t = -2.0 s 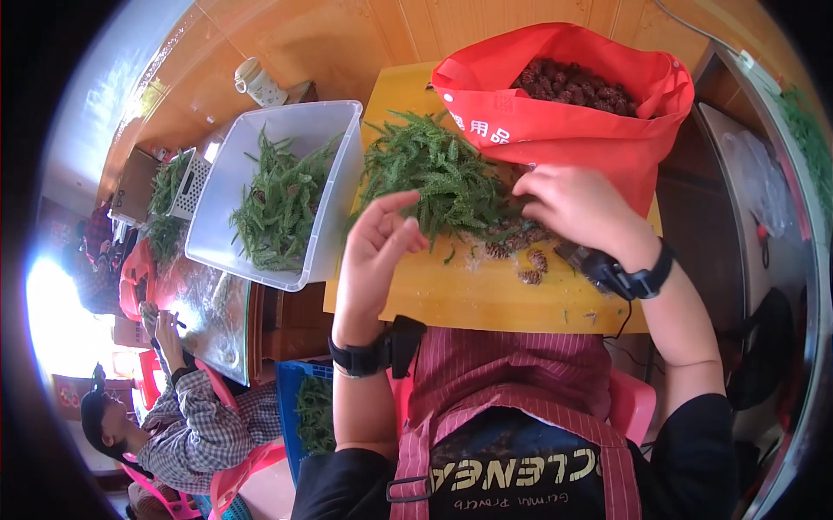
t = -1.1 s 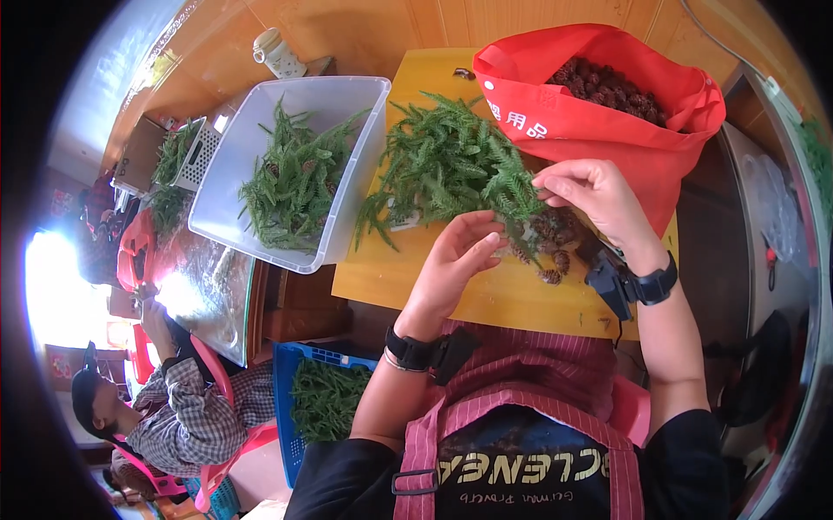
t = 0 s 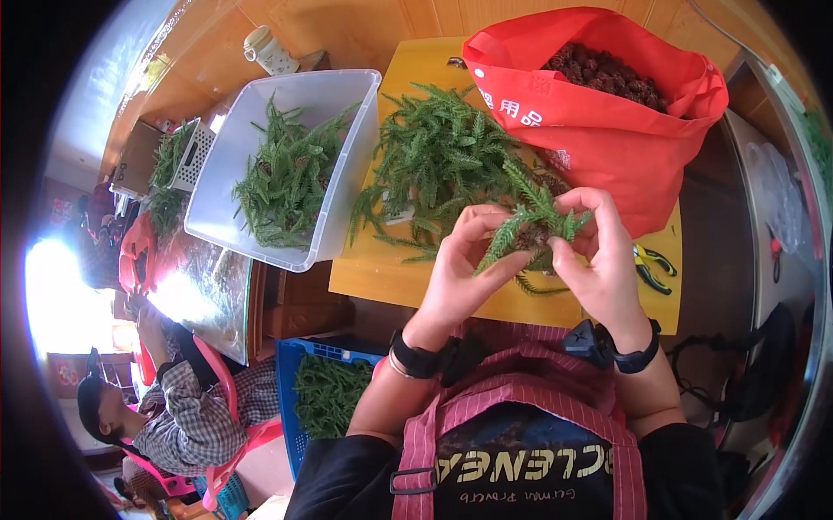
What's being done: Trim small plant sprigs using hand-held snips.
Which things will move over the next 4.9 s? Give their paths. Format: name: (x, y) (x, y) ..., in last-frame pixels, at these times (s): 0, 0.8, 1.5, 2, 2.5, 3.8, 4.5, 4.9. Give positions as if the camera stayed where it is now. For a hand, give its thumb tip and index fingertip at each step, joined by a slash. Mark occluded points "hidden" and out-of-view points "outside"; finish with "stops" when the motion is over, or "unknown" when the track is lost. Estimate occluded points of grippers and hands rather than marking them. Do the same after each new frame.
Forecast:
green fir sprig: (534, 221) (538, 230) (543, 226) (532, 245) (529, 255) (525, 236) (529, 244) (530, 254)
yellow and black pliers: (646, 260) (646, 260) (646, 260) (646, 260) (646, 260) (599, 317) (571, 262) (564, 259)
left hand: (519, 255)/(512, 223) (508, 254)/(509, 232) (530, 281)/(504, 201) (533, 258)/(519, 207) (520, 252)/(511, 239) (513, 241)/(494, 232) (515, 253)/(496, 242) (517, 262)/(498, 251)
right hand: (558, 243)/(563, 202) (566, 241)/(566, 210) (572, 243)/(569, 205) (563, 264)/(563, 228) (563, 267)/(564, 249) (616, 346)/(606, 340) (569, 316)/(583, 295) (560, 313)/(576, 292)

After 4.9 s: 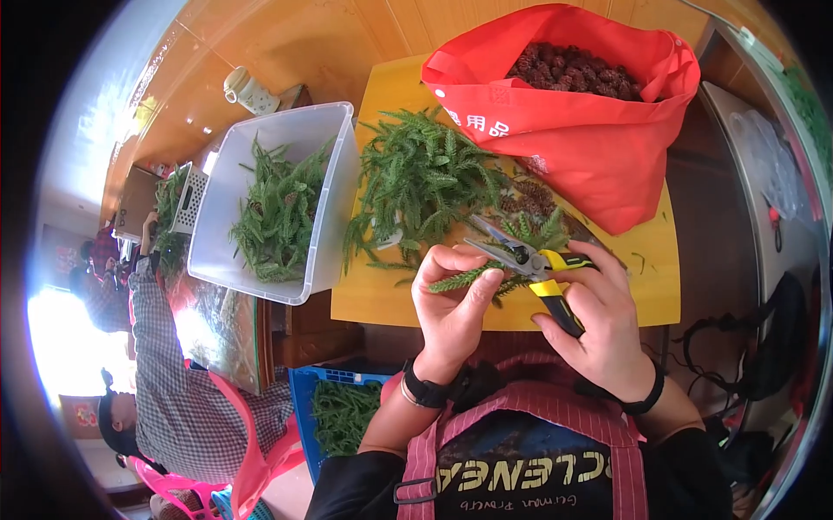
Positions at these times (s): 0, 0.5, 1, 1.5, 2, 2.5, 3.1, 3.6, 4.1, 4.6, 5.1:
green fir sprig: (505, 266) (496, 278) (476, 285) (472, 280) (418, 264) stops
yellow and black pliers: (539, 268) (539, 275) (522, 265) (617, 231) (626, 247) (654, 253) stops
small brown pine cone: hidden hidden hidden (505, 250) (505, 250) (510, 249) (505, 253) (490, 243) (496, 234) (486, 244) (480, 247)
left hand: (495, 275)/(475, 266) (490, 278)/(471, 272) (472, 264)/(459, 261) (452, 252)/(447, 240) (444, 242)/(421, 215) (520, 266)/(515, 245) (514, 262)/(509, 242) (500, 257)/(492, 223) (502, 249)/(498, 216) (483, 254)/(483, 223) (483, 263)/(478, 230)
right hand: (547, 319)/(560, 296) (551, 312)/(561, 292) (537, 294)/(555, 282) (623, 267)/(635, 256) (646, 266)/(658, 259) (569, 218)/(576, 213) (573, 219)/(578, 215) (574, 220)/(580, 217) (573, 218)/(579, 218) (576, 208)/(582, 206) (586, 219)/(585, 214)

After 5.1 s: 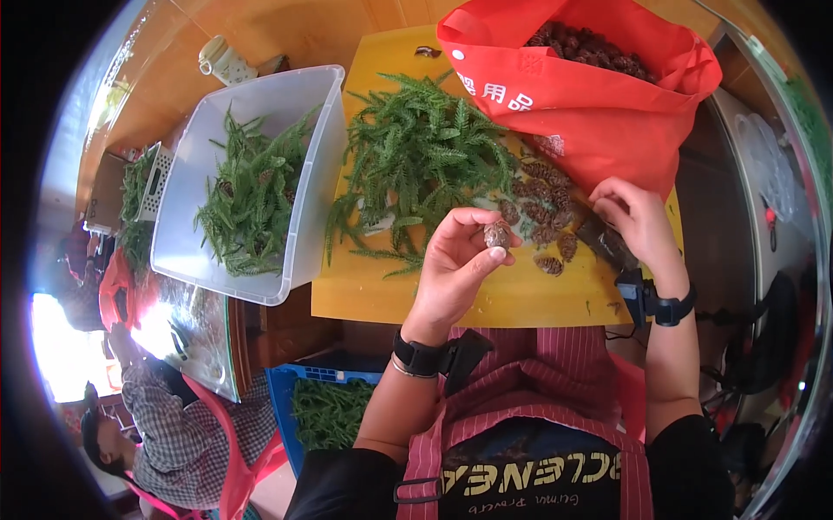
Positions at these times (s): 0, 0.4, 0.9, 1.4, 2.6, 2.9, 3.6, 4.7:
small brown pine cone: (497, 235) (512, 237) (523, 232) (560, 236) (574, 245) (568, 254) (561, 275) (569, 277)
thin brown wire: hidden (587, 214) (551, 221) (561, 239) (582, 243) (579, 246) hidden (580, 263)
left hand: (499, 254)/(492, 215) (505, 248)/(503, 215) (519, 253)/(520, 213) (561, 267)/(556, 218) (546, 237)/(559, 230) (542, 235)/(563, 241) (558, 265)/(560, 261) (564, 289)/(568, 262)
right hand: (601, 208)/(600, 202) (590, 225)/(571, 206) (569, 234)/(554, 214) (593, 251)/(597, 240) (587, 257)/(596, 245) (590, 254)/(598, 241) (605, 255)/(576, 230) (594, 281)/(583, 253)

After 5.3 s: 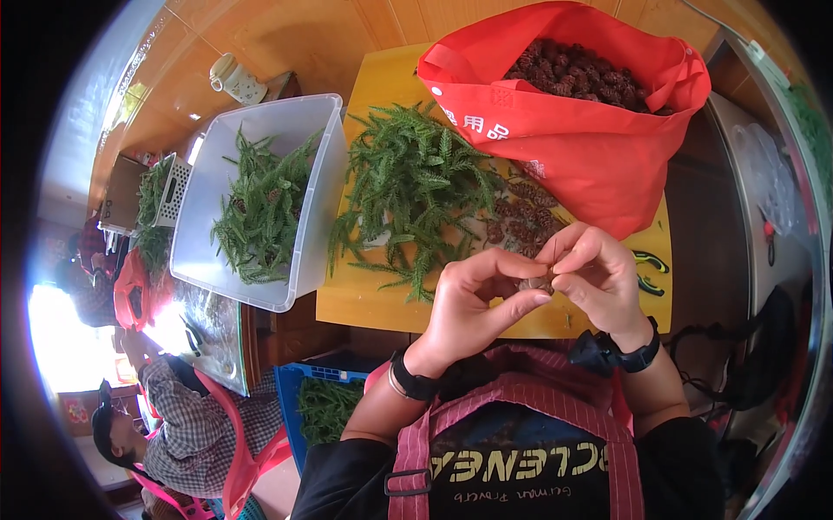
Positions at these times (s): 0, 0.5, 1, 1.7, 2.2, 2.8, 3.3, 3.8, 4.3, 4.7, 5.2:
yellow and black pliers: (647, 268) (647, 268) (647, 268) (633, 259) (664, 260) (595, 277) (593, 280) (592, 283) (592, 284) (591, 284) (592, 277)
small brown pine cone: (535, 285) (534, 278) (522, 279) (505, 255) (512, 251) (527, 264) (528, 264) (528, 272) (526, 273) (526, 272) (529, 253)
left hand: (541, 301)/(537, 271) (538, 293)/(535, 265) (522, 290)/(521, 271) (501, 257)/(505, 245) (509, 259)/(506, 237) (519, 271)/(522, 247) (519, 270)/(523, 249) (517, 274)/(521, 253) (516, 275)/(519, 255) (518, 276)/(520, 256) (527, 255)/(526, 230)
right hand: (548, 284)/(564, 282) (556, 275)/(561, 269) (552, 281)/(552, 267) (653, 291)/(652, 262) (669, 291)/(676, 290) (609, 314)/(614, 302) (602, 316)/(612, 310) (600, 322)/(608, 313) (597, 324)/(607, 310) (596, 323)/(612, 319) (590, 320)/(615, 307)

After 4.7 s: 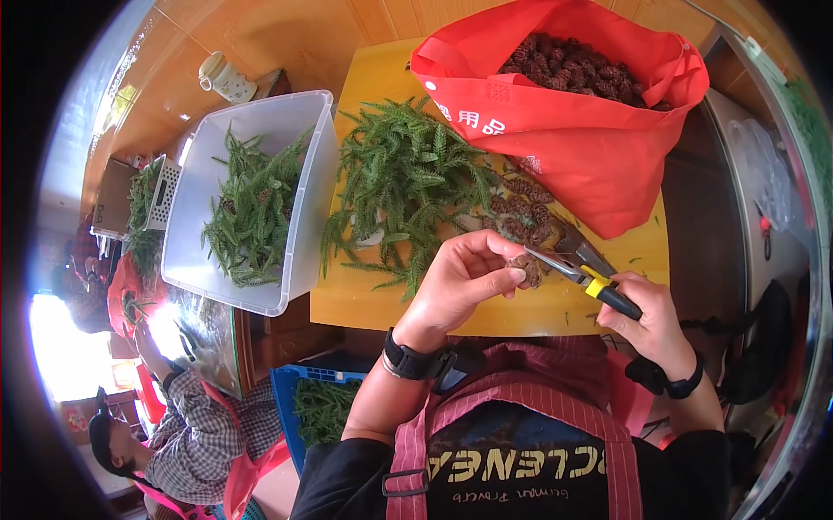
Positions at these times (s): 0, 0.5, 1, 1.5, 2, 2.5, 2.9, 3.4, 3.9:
green fir sprig: (404, 266) (404, 266) (404, 266) (404, 266) (404, 266) (404, 266) (404, 266) (404, 266) (430, 266)
yellow and black pliers: (591, 282) (592, 275) (594, 270) (594, 267) (593, 267) (619, 270) (633, 267) (635, 272) (638, 282)
small brown pine cone: (525, 270) (528, 252) (525, 241) (529, 237) (527, 238) (504, 230) (502, 231) (552, 262) (572, 257)
thin brown wire: hidden hidden hidden hidden hidden (523, 213) (505, 207) (559, 228) (581, 226)
left hand: (517, 275)/(519, 254) (526, 253)/(524, 228) (538, 249)/(529, 225) (534, 245)/(530, 222) (524, 248)/(527, 228) (505, 236)/(499, 214) (500, 238)/(496, 220) (553, 275)/(542, 252) (438, 257)/(422, 232)
right hand: (596, 321)/(612, 316) (590, 318)/(615, 304) (588, 311)/(615, 301) (589, 308)/(616, 301) (590, 307)/(609, 301) (639, 305)/(631, 300) (645, 299)/(656, 289) (598, 282)/(593, 235) (567, 251)/(550, 243)

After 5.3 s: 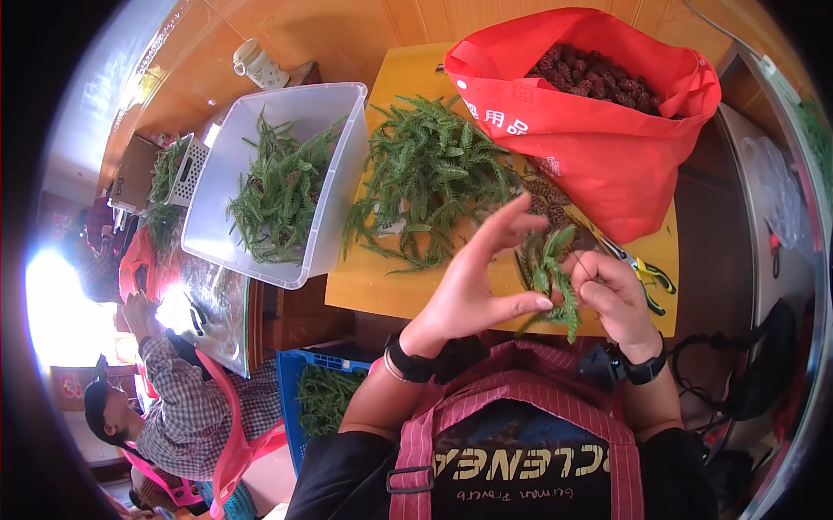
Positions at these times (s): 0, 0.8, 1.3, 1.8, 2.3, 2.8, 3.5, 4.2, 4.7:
green fir sprig: (549, 276) (555, 291) (553, 242) (559, 244) (548, 242) (553, 240) (557, 248) (554, 279) (551, 289)
small brown pine cone: (596, 281) (607, 280) (582, 293) (571, 264) (561, 259) (564, 254) (570, 255) hidden hidden
left hand: (546, 303)/(516, 196) (545, 288)/(536, 270) (535, 250)/(530, 231) (544, 261)/(543, 247) (539, 257)/(539, 248) (544, 257)/(541, 242) (554, 279)/(543, 256) (549, 295)/(546, 284) (548, 304)/(552, 291)
right hand: (580, 288)/(581, 297) (587, 295)/(597, 287) (586, 309)/(573, 277) (564, 279)/(593, 239) (561, 268)/(583, 216) (565, 263)/(569, 215) (565, 266)/(580, 221) (577, 284)/(573, 248) (568, 288)/(575, 273)

